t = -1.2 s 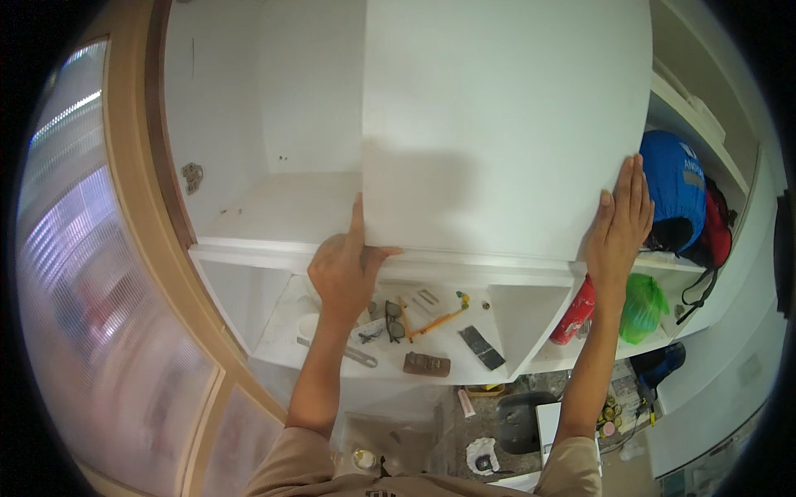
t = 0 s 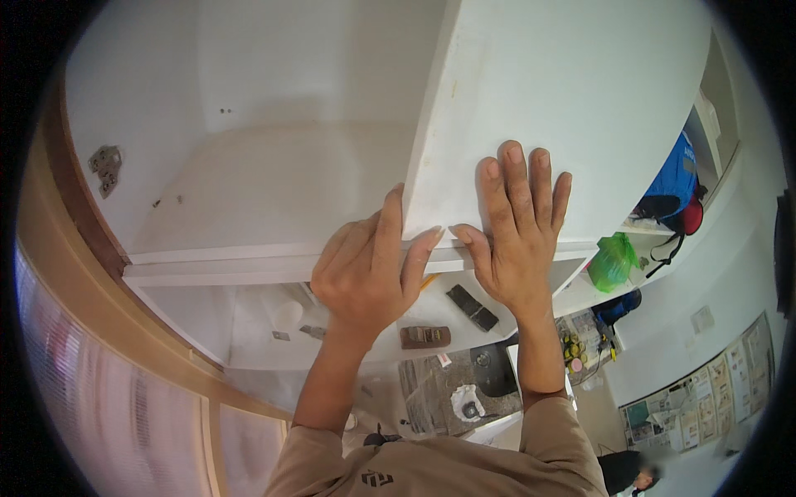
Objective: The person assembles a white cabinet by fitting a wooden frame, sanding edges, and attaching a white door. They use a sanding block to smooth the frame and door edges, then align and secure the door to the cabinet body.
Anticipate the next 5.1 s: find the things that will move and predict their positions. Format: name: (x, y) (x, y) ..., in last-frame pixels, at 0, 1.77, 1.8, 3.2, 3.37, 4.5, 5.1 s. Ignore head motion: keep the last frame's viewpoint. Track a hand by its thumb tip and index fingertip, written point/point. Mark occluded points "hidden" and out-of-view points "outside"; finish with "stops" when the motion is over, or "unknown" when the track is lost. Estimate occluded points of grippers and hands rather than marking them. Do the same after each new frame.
white cabinet door: (553, 99) (495, 156) (495, 156) (492, 210) (490, 200) (414, 186) (487, 159)
left hand: (434, 228)/(394, 189) (437, 206)/(397, 185) (434, 203)/(396, 186) (447, 218)/(409, 171) (452, 232)/(399, 165) (447, 255)/(392, 174) (427, 228)/(373, 164)
right hand: (455, 227)/(473, 161) (573, 252)/(597, 238) (573, 252)/(597, 237) (577, 250)/(590, 240) (572, 248)/(589, 238) (574, 248)/(592, 233) (557, 244)/(584, 237)

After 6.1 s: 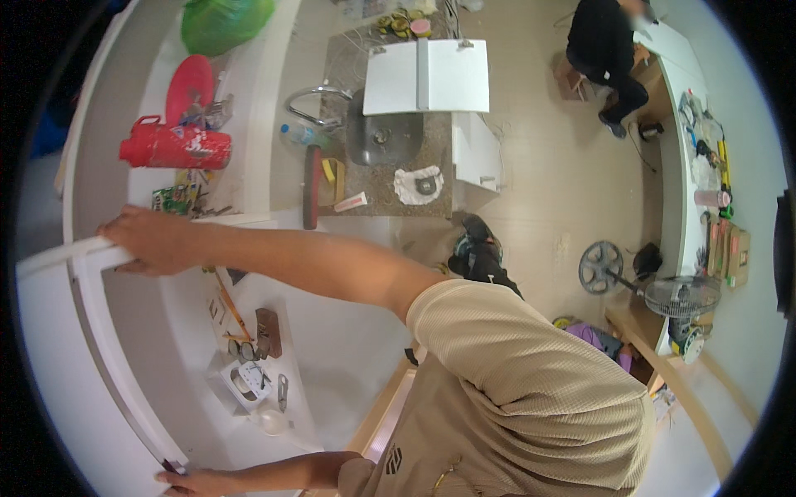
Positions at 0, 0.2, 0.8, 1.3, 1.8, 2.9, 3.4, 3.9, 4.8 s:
white cabinet door: (75, 373) (62, 368) (62, 387) hidden hidden (59, 378) (64, 353) stops
left hand: (154, 470)/(159, 464) (151, 470)/(154, 465) (154, 488)/(156, 484) unknown
right hand: (124, 277)/(105, 241) (121, 283)/(104, 250) (126, 280)/(105, 247) (136, 244)/(113, 208) (142, 251)/(116, 221) (154, 289)/(120, 254) (137, 305)/(107, 262) (113, 274)/(85, 239) (353, 117)/(321, 110)

